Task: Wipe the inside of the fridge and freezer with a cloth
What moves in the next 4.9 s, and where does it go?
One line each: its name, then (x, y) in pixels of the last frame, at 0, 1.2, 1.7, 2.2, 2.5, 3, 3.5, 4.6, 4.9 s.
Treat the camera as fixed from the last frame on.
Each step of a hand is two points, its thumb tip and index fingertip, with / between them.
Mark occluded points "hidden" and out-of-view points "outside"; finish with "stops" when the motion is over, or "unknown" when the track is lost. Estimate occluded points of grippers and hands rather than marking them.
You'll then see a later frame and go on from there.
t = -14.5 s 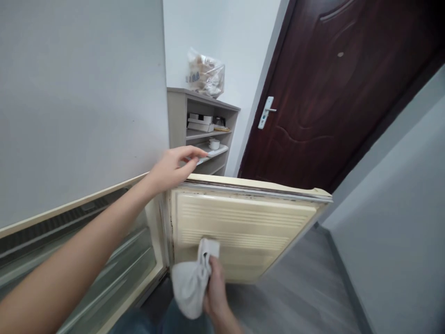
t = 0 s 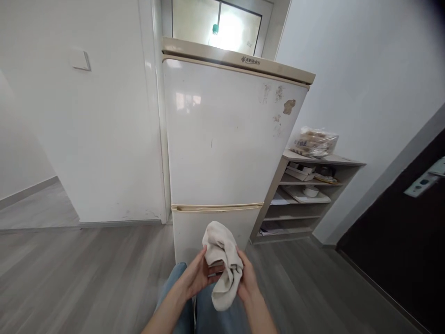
white cleaning cloth: (224, 262) (278, 264) (260, 250) (257, 251) (249, 260) (244, 256) (245, 252) (237, 258) (225, 263)
left hand: (210, 246)/(221, 252) (254, 241)/(255, 241) (236, 228)/(237, 229) (227, 225)/(228, 226) (225, 226)/(227, 221) (216, 228)/(218, 221) (215, 228)/(218, 220) (215, 234)/(214, 222) (233, 248)/(243, 239)
right hand: (234, 247)/(229, 244) (317, 279)/(319, 275) (287, 264)/(287, 253) (290, 258)/(288, 255) (284, 262)/(281, 250) (286, 261)/(280, 256) (289, 253)/(284, 249) (278, 244)/(273, 247) (237, 263)/(234, 249)

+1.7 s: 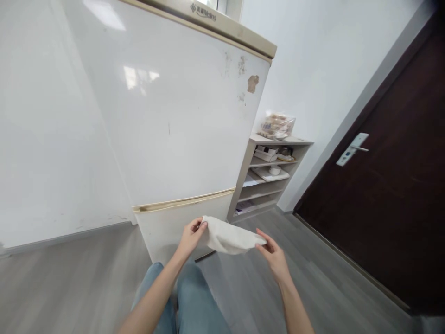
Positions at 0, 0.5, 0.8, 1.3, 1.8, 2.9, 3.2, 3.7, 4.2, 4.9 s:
white cleaning cloth: (232, 238) (229, 239) (221, 251) (216, 248) (216, 244) (207, 254) (195, 262) (206, 263) (212, 256) (208, 254)
left hand: (207, 222)/(209, 221) (197, 221)/(199, 220) (193, 223)/(196, 216) (184, 227)/(187, 217) (183, 227)/(186, 217) (180, 236)/(181, 221) (201, 248)/(213, 233) (180, 229)/(194, 233) (194, 243)/(204, 262) (195, 239)/(202, 237)
right hand: (256, 244)/(256, 233) (258, 238)/(257, 235) (254, 243)/(251, 232) (255, 242)/(251, 238) (257, 235)/(253, 231) (247, 229)/(244, 232) (209, 258)/(206, 243) (209, 229)/(207, 232) (218, 228)/(215, 227) (216, 241)/(216, 226)

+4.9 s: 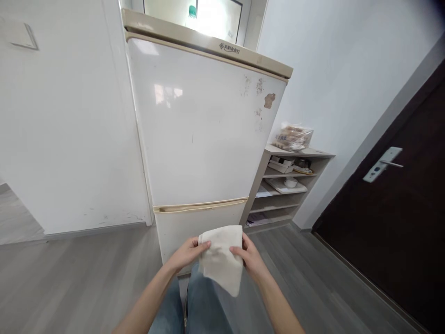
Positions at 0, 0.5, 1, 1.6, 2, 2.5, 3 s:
white cleaning cloth: (222, 257) (214, 265) (196, 274) (182, 262) (170, 260) (154, 269) (147, 279)
left hand: (211, 241)/(217, 241) (202, 248)/(206, 252) (182, 254)/(193, 243) (167, 258)/(180, 254) (157, 256)/(168, 252) (142, 265)/(151, 258) (135, 274)/(143, 268)
right hand: (230, 246)/(231, 232) (236, 247)/(234, 253) (209, 258)/(206, 250) (200, 230)/(201, 223) (192, 206)/(191, 205) (183, 208)/(183, 208) (177, 204)/(177, 207)

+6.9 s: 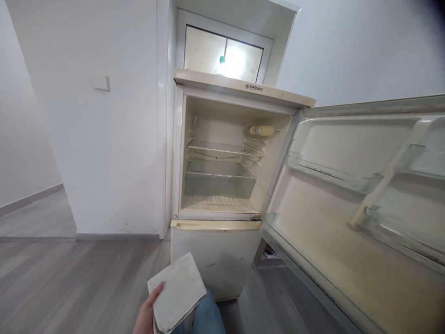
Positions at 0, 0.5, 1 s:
white cleaning cloth: (177, 291) (188, 283) (196, 284)
left hand: (171, 284)/(174, 281) (180, 273)/(183, 270) (186, 274)/(189, 273)

